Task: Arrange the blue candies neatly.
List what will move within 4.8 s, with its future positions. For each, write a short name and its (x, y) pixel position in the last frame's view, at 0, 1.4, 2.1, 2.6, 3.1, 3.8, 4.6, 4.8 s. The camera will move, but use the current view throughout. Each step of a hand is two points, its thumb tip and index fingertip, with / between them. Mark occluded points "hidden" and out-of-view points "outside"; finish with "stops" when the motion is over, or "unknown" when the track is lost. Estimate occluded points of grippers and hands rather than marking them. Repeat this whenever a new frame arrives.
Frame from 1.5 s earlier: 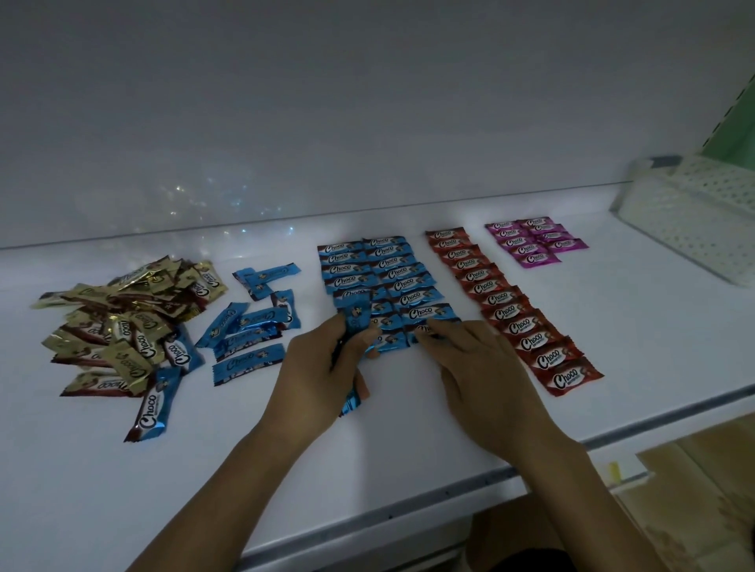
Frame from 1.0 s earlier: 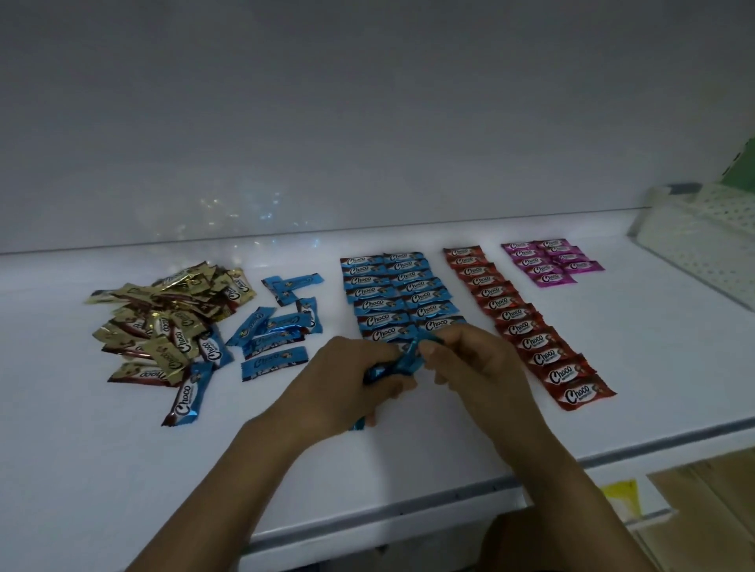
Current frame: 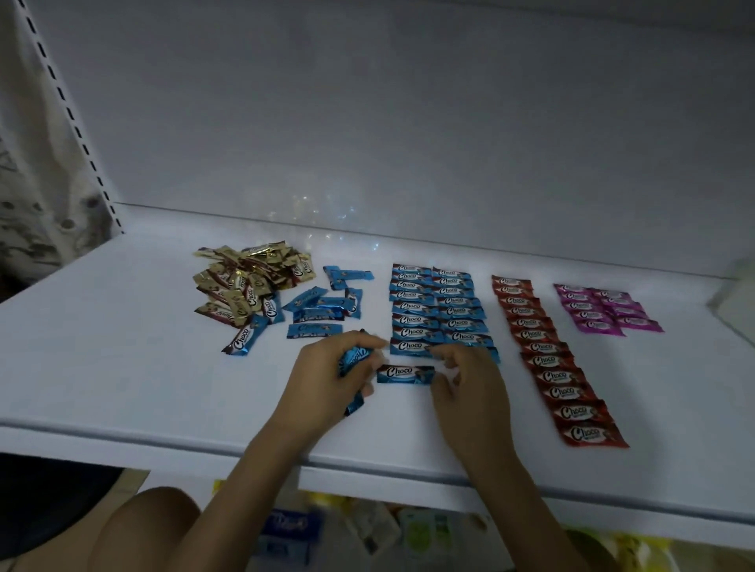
blue Choco candy: (406, 375) (435, 360) stops
blue Choco candy: hidden (441, 347) (462, 358) (463, 372) (464, 377) (474, 373) (485, 370) (485, 370)
blue Choco candy: hidden hidden (411, 353) (426, 356) (427, 364) (427, 374) (428, 381) (412, 366)
small bunch of blue candies: (354, 368) (396, 329) hidden hidden hidden hidden hidden hidden
left hand: (375, 355)/(387, 345) (416, 329)/(414, 308) (443, 351)/(438, 361) (447, 353)/(438, 341) (417, 326)/(434, 323) (414, 382)/(424, 370) (422, 386)/(421, 374) (415, 372)/(408, 365)
right hand: (433, 375)/(429, 354) (457, 355)/(462, 337) (478, 362)/(503, 337) (457, 375)/(451, 351) (482, 401)/(470, 378) (445, 391)/(439, 372) (425, 389)/(437, 374) (404, 384)/(420, 379)

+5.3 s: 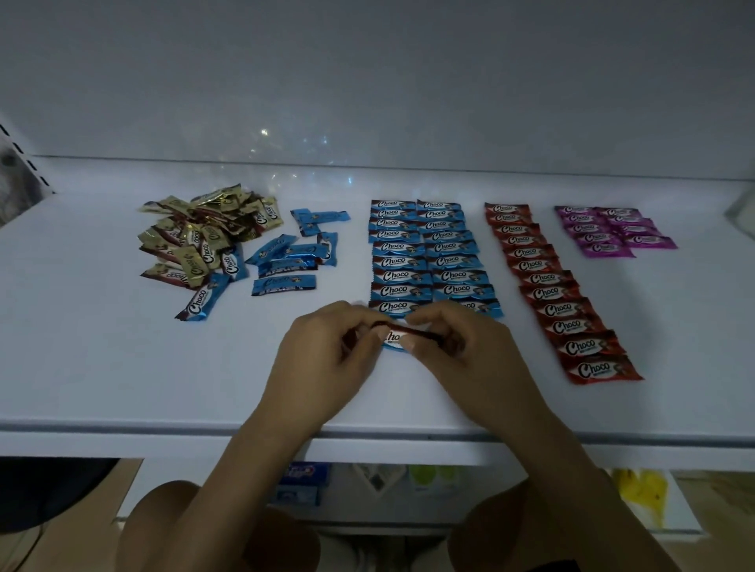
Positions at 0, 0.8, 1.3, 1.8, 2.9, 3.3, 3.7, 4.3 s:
large bunch of blue candies: (287, 257) (287, 257) (278, 255) (280, 277) (248, 260) (210, 250) (212, 252) (337, 258)
blue Choco candy: hidden hidden hidden hidden (288, 269) (278, 277) (258, 278) (468, 260)
blue Choco candy: (284, 284) (284, 284) (284, 284) (280, 291) (249, 326) stops
left hand: (384, 326)/(394, 316) (369, 314)/(366, 291) (306, 304)/(279, 265) (301, 309)/(270, 246) (257, 249)/(247, 231) (211, 232)/(206, 233) (218, 236)/(208, 231) (347, 242)/(347, 242)
right hand: (402, 334)/(405, 319) (421, 314)/(426, 306) (290, 224)/(294, 216) (289, 245)/(283, 239) (309, 274)/(289, 245) (289, 282)/(281, 263) (279, 269)/(282, 248) (439, 268)/(451, 261)

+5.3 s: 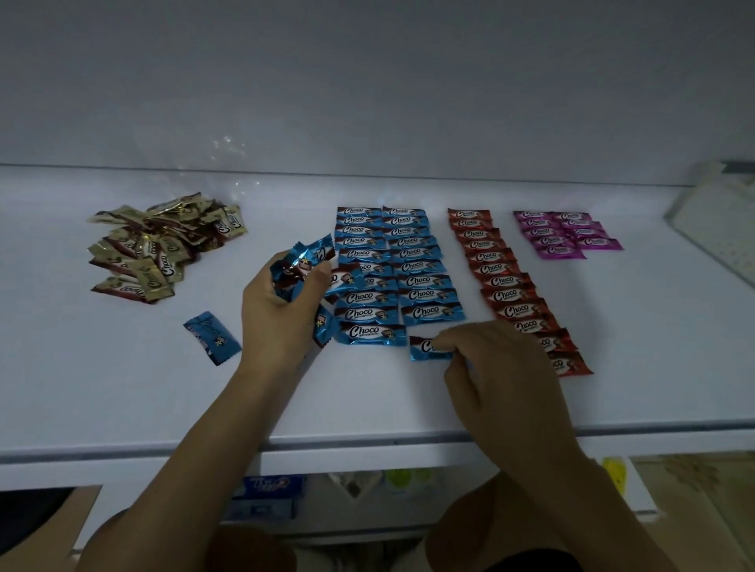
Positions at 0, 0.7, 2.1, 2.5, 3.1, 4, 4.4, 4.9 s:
large bunch of blue candies: (309, 271) (309, 271) (289, 265) (295, 266) (297, 269) (313, 280) stops
blue Choco candy: hidden hidden (347, 379) (355, 359) (369, 353) stops
blue Choco candy: hidden hidden hidden hidden (340, 276) (440, 367) (421, 359) (427, 360)
left hand: (321, 259)/(318, 251) (321, 258)/(321, 251) (296, 253)/(297, 254) (306, 254)/(306, 257) (325, 260)/(331, 263) (333, 270)/(339, 277) (337, 270)/(344, 268) (342, 278)/(351, 279)
right hand: (453, 353)/(440, 343) (420, 357)/(401, 339) (369, 374)/(360, 356) (364, 384)/(362, 357) (337, 276)/(348, 277) (464, 347)/(475, 324) (444, 376)/(432, 351) (354, 272)/(351, 244)

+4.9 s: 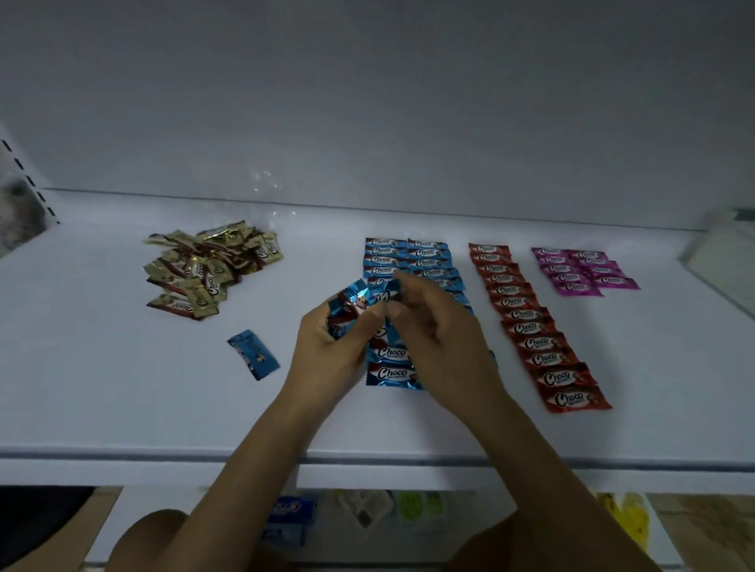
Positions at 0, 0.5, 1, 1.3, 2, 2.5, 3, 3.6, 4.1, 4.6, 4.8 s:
large bunch of blue candies: (353, 305) (326, 306) (327, 311) (332, 307) (384, 332) (388, 330) (377, 355) (372, 415) (365, 403) (272, 342) (267, 323)
blue Choco candy: (383, 290) (419, 298) (381, 404) (403, 407) (410, 398) stops
blue Choco candy: hidden hidden hidden hidden (391, 304) (443, 302) (451, 339) (484, 408) (471, 398) (465, 400) (465, 400)
left hand: (380, 306)/(388, 307) (340, 297)/(353, 289) (338, 302)/(351, 293) (342, 296)/(361, 287) (374, 289)/(425, 281) (431, 296)/(442, 289) (424, 342)/(422, 368) (404, 411)/(414, 401) (409, 390)/(411, 371) (252, 296)/(284, 280) (245, 293)/(275, 274)
right hand: (391, 301)/(387, 276) (445, 281)/(437, 281) (383, 399)/(380, 389) (407, 418)/(408, 398) (401, 330)/(427, 332) (445, 328)/(452, 326) (491, 336)/(470, 305) (480, 421)/(473, 388) (458, 408)/(464, 363) (284, 353)/(292, 336) (264, 348)/(271, 336)

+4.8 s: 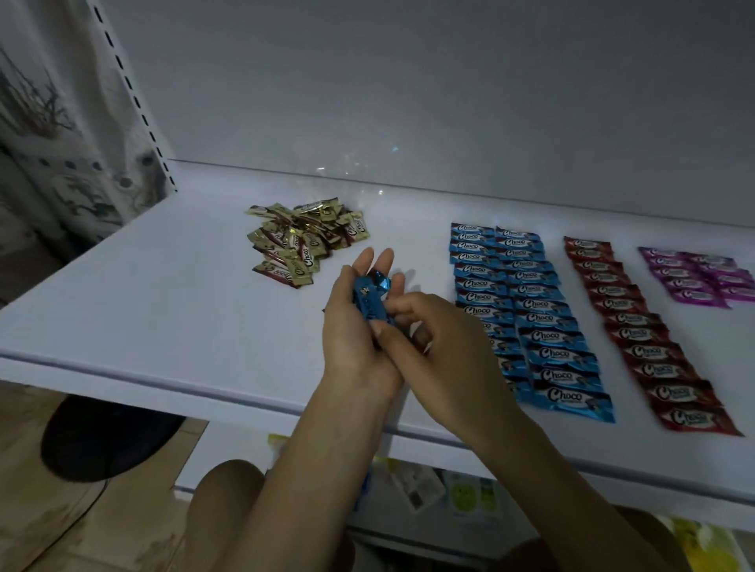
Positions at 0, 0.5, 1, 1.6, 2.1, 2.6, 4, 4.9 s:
large bunch of blue candies: (372, 296) (283, 307) (341, 290) (357, 258) (348, 255) (352, 255) (342, 255) (343, 244)
blue Choco candy: (346, 325) (346, 325) (385, 243) (404, 248) (405, 257) (420, 224) (412, 201) (412, 201)
blue Choco candy: hidden hidden hidden hidden hidden hidden (387, 228) (394, 271)
left hand: (352, 264)/(380, 249) (276, 258)/(280, 258) (362, 237)/(375, 250) (390, 250)/(386, 258) (366, 244)/(374, 240) (371, 248)/(382, 245) (363, 243)/(363, 215) (356, 252)/(363, 225)
right hand: (371, 319)/(375, 308) (343, 311)/(359, 290) (393, 237)/(383, 239) (415, 241)/(404, 244) (425, 241)/(421, 231) (407, 245)/(408, 234) (402, 225)/(406, 226) (391, 274)/(386, 263)

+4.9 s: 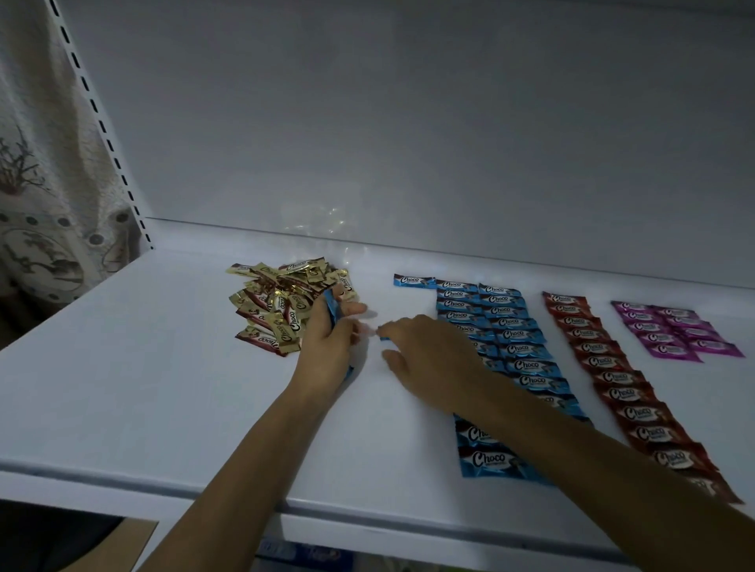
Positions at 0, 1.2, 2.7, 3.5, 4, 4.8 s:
large bunch of blue candies: (333, 309) (346, 324) hidden hidden hidden hidden
blue Choco candy: (385, 334) hidden (416, 291) stops
blue Choco candy: hidden (365, 312) (407, 302) stops
blue Choco candy: hidden hidden hidden (354, 329) (383, 316) (395, 324)
left hand: (346, 316)/(353, 289) (374, 305)/(382, 304) (346, 319)/(365, 304) (325, 284)/(369, 301) (367, 295)/(378, 310) (369, 311)/(350, 282)
right hand: (383, 339)/(376, 326) (372, 292)/(371, 304) (387, 319)/(389, 303) (353, 338)/(350, 347) (401, 319)/(394, 316) (413, 326)/(401, 320)

